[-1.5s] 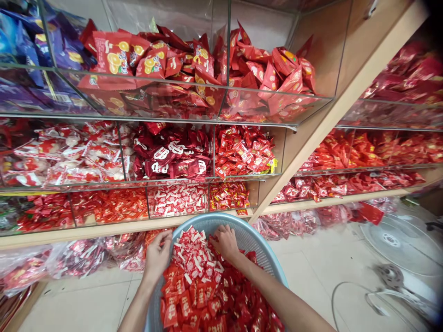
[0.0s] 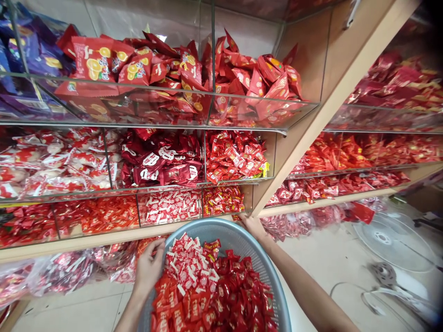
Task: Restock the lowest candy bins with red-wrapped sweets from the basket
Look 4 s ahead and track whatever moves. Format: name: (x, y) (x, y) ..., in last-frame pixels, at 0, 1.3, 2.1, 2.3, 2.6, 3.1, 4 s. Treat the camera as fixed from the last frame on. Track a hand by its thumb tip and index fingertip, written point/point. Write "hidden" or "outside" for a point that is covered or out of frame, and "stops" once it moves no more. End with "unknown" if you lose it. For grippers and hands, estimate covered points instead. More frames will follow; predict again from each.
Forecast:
right hand: (239, 220)/(239, 219) (248, 217)/(251, 228) (222, 202)/(220, 201) (221, 203)/(220, 201) (220, 219)/(221, 217) (212, 243)/(211, 242) (227, 200)/(226, 200)

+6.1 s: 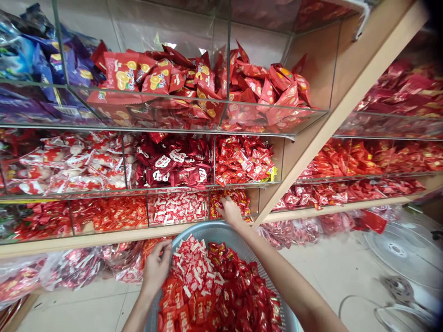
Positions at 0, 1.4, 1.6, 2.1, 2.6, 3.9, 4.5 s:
right hand: (218, 207)/(220, 203) (232, 255)/(229, 252) (231, 258)/(227, 255) (233, 252)/(225, 249) (230, 256)/(225, 251) (218, 213)/(220, 206) (221, 223)/(219, 214)

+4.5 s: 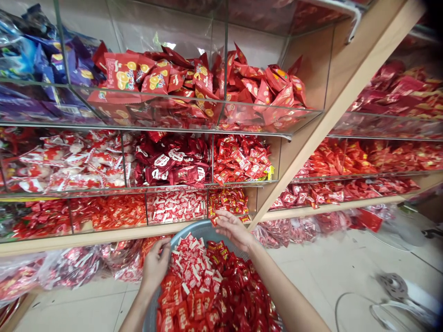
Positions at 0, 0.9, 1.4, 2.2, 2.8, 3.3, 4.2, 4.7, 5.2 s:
red candy with gold print: (215, 221) (222, 249) (217, 242) hidden hidden hidden hidden hidden hidden
red candy with gold print: hidden hidden hidden hidden hidden hidden (223, 221) (209, 245) (212, 251)
left hand: (171, 244)/(172, 240) (171, 245)/(172, 241) (171, 244)/(172, 240) (170, 245)/(172, 241) (170, 246)/(172, 241) (170, 246)/(172, 240) (170, 246)/(172, 240) (207, 252)/(207, 253) (209, 255)/(207, 266)
right hand: (219, 221)/(217, 212) (222, 260)/(218, 251) (224, 251)/(217, 235) (227, 255)/(222, 248) (231, 259)/(227, 246) (214, 212)/(209, 206) (227, 220)/(226, 218) (214, 245)/(210, 243) (216, 239)/(213, 248)

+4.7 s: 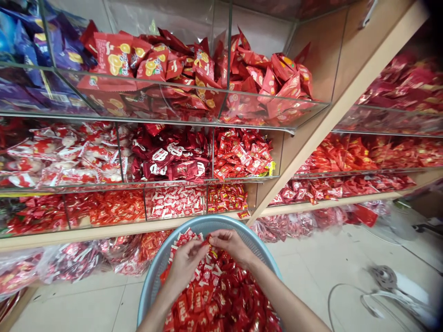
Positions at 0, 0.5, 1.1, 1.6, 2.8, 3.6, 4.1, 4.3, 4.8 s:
left hand: (206, 247)/(207, 248) (209, 250)/(206, 261) (197, 251)/(201, 247) (166, 236)/(166, 233) (167, 237)/(167, 234) (167, 237)/(167, 234) (166, 237)/(166, 234) (166, 237)/(166, 234) (172, 239)/(173, 233)
right hand: (213, 240)/(210, 238) (216, 234)/(212, 243) (225, 243)/(226, 242) (218, 241)/(218, 239) (256, 215)/(254, 219) (249, 222)/(249, 218) (244, 215)/(246, 217) (249, 214)/(250, 217) (240, 202)/(241, 204)

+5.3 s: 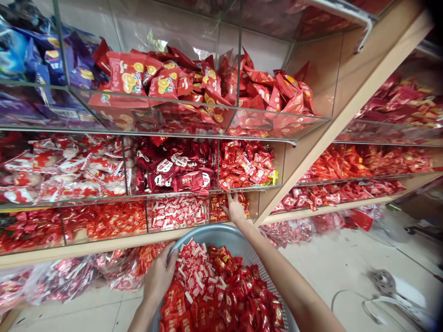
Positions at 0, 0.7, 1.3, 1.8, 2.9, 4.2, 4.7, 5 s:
red candy with gold print: hidden (237, 204) (220, 247) (225, 246) (223, 258) (229, 249) hidden hidden
left hand: (176, 253)/(175, 244) (177, 255)/(176, 244) (178, 253)/(176, 242) (179, 253)/(176, 242) (217, 266)/(219, 262) (175, 253)/(176, 246) stops
right hand: (224, 205)/(226, 191) (239, 201)/(239, 198) (219, 248)/(221, 246) (226, 242)/(228, 248) (233, 260)/(231, 252) (227, 246)/(230, 243) stops

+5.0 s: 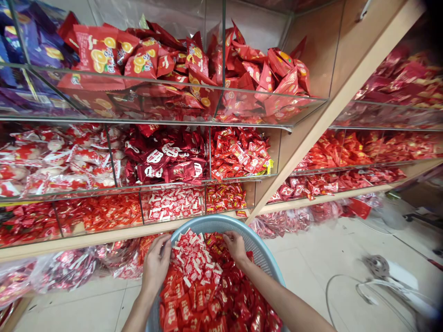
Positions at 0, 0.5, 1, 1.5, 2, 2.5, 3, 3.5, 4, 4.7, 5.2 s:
red candy with gold print: hidden hidden hidden (222, 202) (222, 223) (222, 231) hidden hidden hidden hidden hidden
right hand: (223, 234)/(224, 235) (227, 212)/(226, 214) (219, 207)/(223, 197) (222, 205)/(222, 199) (228, 229)/(225, 223) (224, 233)/(225, 225) (227, 235)/(227, 230) (227, 228)/(226, 226) (228, 210)/(229, 208) (229, 205)/(228, 203) unknown

